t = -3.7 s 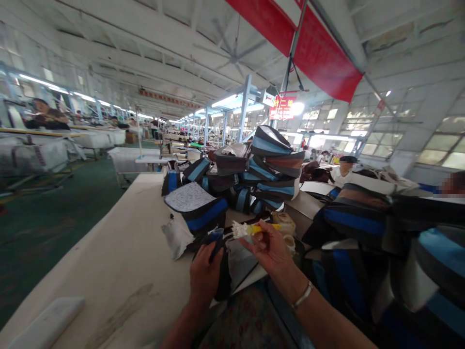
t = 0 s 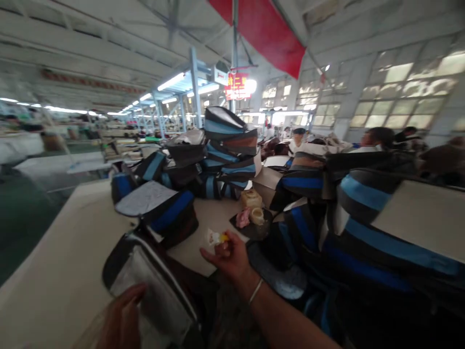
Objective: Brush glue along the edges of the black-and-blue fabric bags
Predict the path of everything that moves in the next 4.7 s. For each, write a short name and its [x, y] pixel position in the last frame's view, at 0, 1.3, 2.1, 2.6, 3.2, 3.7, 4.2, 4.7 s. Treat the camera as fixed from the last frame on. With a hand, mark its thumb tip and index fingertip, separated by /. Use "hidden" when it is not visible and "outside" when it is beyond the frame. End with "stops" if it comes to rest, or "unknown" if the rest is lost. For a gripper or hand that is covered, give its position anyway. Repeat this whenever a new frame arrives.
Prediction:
yellow-handled glue brush: [222, 238] [181, 234] [165, 247] [173, 240] [158, 258] [144, 251] [118, 315] [106, 287]
black bag with gray lining: [158, 289] [140, 291] [135, 294] [133, 292] [131, 293] [134, 291] outside outside
left hand: [143, 322]/[144, 289] [148, 299]/[151, 279] [130, 308]/[135, 285] [126, 307]/[132, 285] [144, 305]/[154, 288] [140, 310]/[152, 290] outside outside
right hand: [225, 232]/[226, 243] [171, 224]/[180, 235] [138, 263]/[144, 267] [159, 249]/[161, 254] [136, 268]/[147, 274] [140, 257]/[152, 255] [123, 283]/[124, 302] [105, 264]/[118, 277]

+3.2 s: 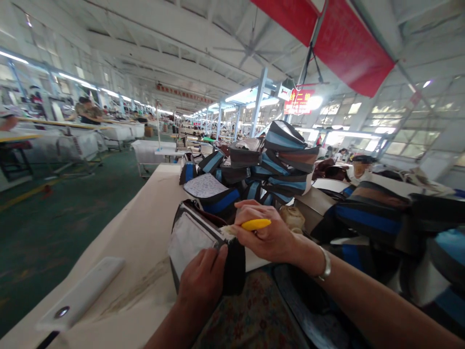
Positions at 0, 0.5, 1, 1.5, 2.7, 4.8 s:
yellow-handled glue brush: [247, 227] [237, 218] [220, 253] [217, 231] [188, 273] [326, 214]
black bag with gray lining: [203, 247] [206, 247] [171, 278] [154, 302] [156, 310] [180, 172]
left hand: [222, 258]/[228, 250] [219, 260]/[226, 251] [155, 273]/[157, 258] [154, 269]/[164, 262] [163, 269]/[170, 271] [230, 182]/[225, 184]
right hand: [234, 227]/[239, 235] [234, 222]/[243, 223] [224, 233]/[221, 247] [221, 216]/[221, 229] [177, 274]/[175, 272] [317, 209]/[316, 213]

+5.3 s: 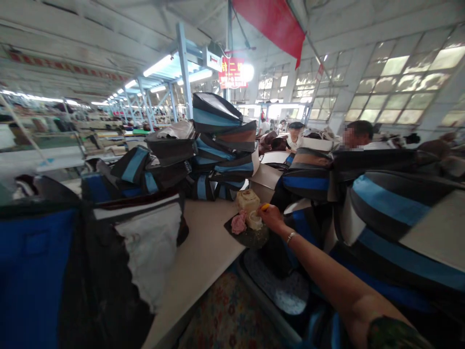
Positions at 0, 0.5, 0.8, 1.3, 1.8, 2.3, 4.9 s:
yellow-handled glue brush: [263, 208] [261, 206] [265, 211] [262, 193] [243, 215] [248, 210] hidden
black-and-blue bag with floral panel: [146, 224] [177, 236] [200, 245] [208, 246] [212, 253] [211, 253] hidden
right hand: [256, 208]/[258, 209] [254, 209]/[257, 209] [257, 212]/[259, 213] [254, 193]/[255, 198] [232, 219]/[234, 224] [235, 217]/[237, 222] unknown

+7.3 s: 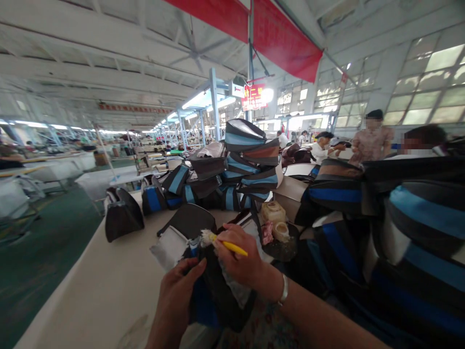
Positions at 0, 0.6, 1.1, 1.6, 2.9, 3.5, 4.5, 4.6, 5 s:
yellow-handled glue brush: [224, 243] [281, 220] [257, 238] [240, 257] [208, 273] [205, 284] [226, 268] [215, 286] [197, 293]
black-and-blue bag with floral panel: [222, 276] [213, 281] [197, 283] [182, 294] [162, 324] [163, 314] [151, 325] [150, 336] outside
left hand: [209, 259]/[205, 261] [167, 268]/[164, 267] [237, 302]/[223, 295] [211, 292]/[206, 292] [162, 331]/[172, 321] [189, 322]/[195, 310] [139, 332]/[143, 321] [125, 330]/[125, 327] outside/[100, 335]
right hand: [218, 248]/[214, 249] [281, 218]/[277, 212] [257, 241]/[254, 231] [243, 261]/[236, 248] [187, 281]/[192, 284] [195, 286]/[203, 292] [226, 237]/[233, 260] [215, 257]/[222, 276] [196, 272]/[203, 289]

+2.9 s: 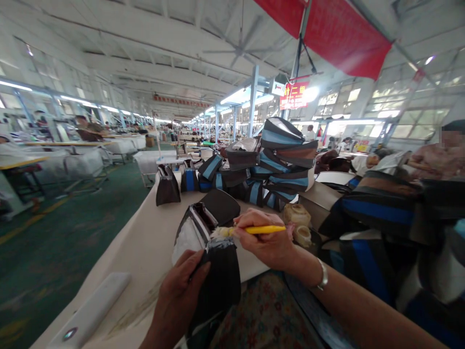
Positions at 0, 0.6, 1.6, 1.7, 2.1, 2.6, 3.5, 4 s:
yellow-handled glue brush: [248, 231] [246, 237] [260, 234] [250, 243] [237, 244] [211, 274] [211, 240] [250, 229]
black-and-blue bag with floral panel: [207, 260] [208, 254] [207, 255] [205, 261] [192, 266] [185, 274] [184, 277] [155, 267]
left hand: [210, 262]/[214, 260] [227, 264]/[231, 259] [200, 253]/[201, 250] [192, 250]/[189, 250] [162, 262]/[172, 251] [177, 262]/[176, 258] [181, 261]/[191, 265] [122, 237]/[127, 238]
right hand: [234, 232]/[236, 235] [239, 236]/[245, 242] [264, 210]/[266, 230] [253, 223]/[256, 239] [237, 230]/[241, 243] [213, 253]/[214, 267] [198, 241]/[197, 249] [240, 223]/[242, 230]

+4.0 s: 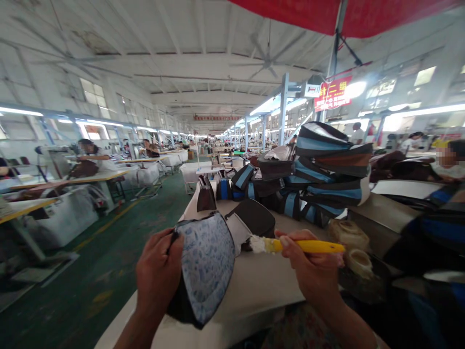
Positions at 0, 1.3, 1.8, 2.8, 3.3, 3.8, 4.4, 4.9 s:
yellow-handled glue brush: [294, 246] [388, 242] [393, 225] [377, 249] [368, 247] [356, 244] [336, 240] [319, 235]
black-and-blue bag with floral panel: [200, 267] [197, 218] stops
black-and-brown bag with white flap: [251, 222] [258, 212] [268, 232] [272, 237] [274, 240] [276, 246] stops
left hand: [182, 237]/[184, 239] [262, 224]/[257, 228] [270, 252]/[263, 263] unknown
right hand: [283, 239]/[285, 246] [379, 229]/[381, 238] [386, 216]/[386, 226] [368, 245]/[372, 248] unknown

